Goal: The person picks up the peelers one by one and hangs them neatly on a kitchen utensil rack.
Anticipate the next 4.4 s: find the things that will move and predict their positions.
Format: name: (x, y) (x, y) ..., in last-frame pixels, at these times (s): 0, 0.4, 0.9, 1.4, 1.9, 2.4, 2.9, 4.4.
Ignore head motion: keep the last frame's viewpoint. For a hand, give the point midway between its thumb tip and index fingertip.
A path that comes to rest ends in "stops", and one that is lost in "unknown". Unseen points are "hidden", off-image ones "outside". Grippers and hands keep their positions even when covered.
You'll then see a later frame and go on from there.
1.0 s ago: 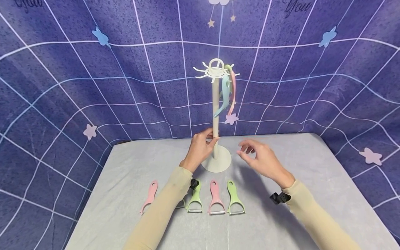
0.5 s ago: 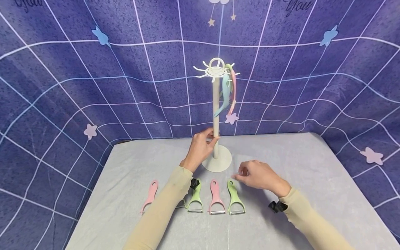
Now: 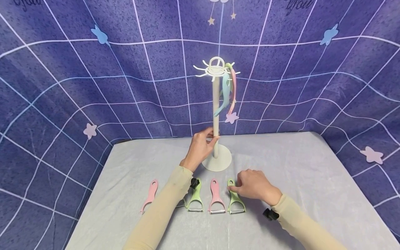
green peeler: (234, 197) (234, 197) (234, 196) (234, 195) (234, 195) (236, 194) (238, 191) (254, 143)
right hand: (231, 189) (230, 195) (229, 198) (230, 198) (232, 198) (234, 197) (236, 195) (248, 147)

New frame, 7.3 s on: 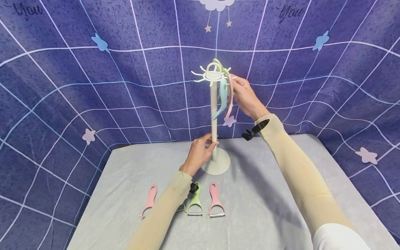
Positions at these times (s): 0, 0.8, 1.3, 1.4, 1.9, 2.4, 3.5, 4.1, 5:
green peeler: (224, 74) (219, 82) (217, 83) stops
right hand: (221, 80) (220, 82) (220, 83) (221, 84) (228, 91) (233, 102) (235, 125) (223, 129) (211, 128)

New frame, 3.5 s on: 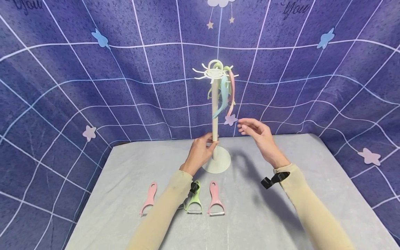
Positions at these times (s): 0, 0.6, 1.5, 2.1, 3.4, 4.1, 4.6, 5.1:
left hand: (214, 140) (214, 140) (212, 139) (204, 146) (210, 195) (213, 199) stops
right hand: (237, 124) (224, 128) (212, 126) (210, 127) stops

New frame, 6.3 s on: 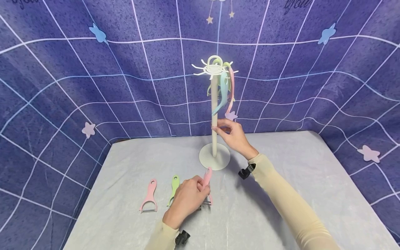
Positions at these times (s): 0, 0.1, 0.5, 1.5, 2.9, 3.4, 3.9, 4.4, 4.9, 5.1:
pink peeler: (206, 185) (203, 181) (194, 170) (188, 125) (197, 75) (202, 79) (201, 82) stops
left hand: (202, 186) (199, 182) (191, 169) (186, 125) (192, 75) (197, 77) (197, 81) (194, 86) (188, 109) (189, 118)

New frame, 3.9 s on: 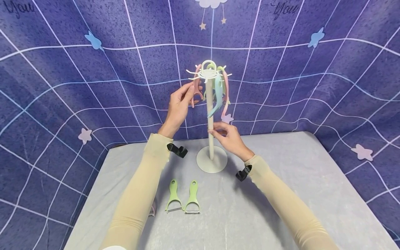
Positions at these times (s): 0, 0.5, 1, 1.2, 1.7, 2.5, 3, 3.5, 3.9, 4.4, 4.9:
left hand: (192, 85) (189, 89) (184, 113) (185, 121) (189, 144) (192, 173) (190, 187) (190, 195) stops

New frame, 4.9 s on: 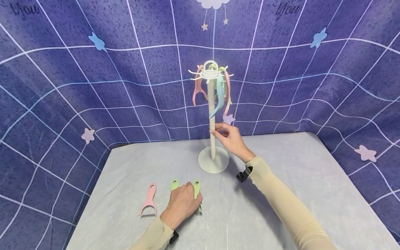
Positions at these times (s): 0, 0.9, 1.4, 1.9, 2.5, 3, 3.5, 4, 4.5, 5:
green peeler: (196, 195) (193, 182) (189, 163) (184, 146) (182, 125) (179, 105) (183, 92) (186, 87) (190, 89) (191, 91)
left hand: (191, 194) (190, 178) (186, 160) (182, 143) (179, 123) (177, 102) (180, 89) (182, 83) (186, 86) (188, 90)

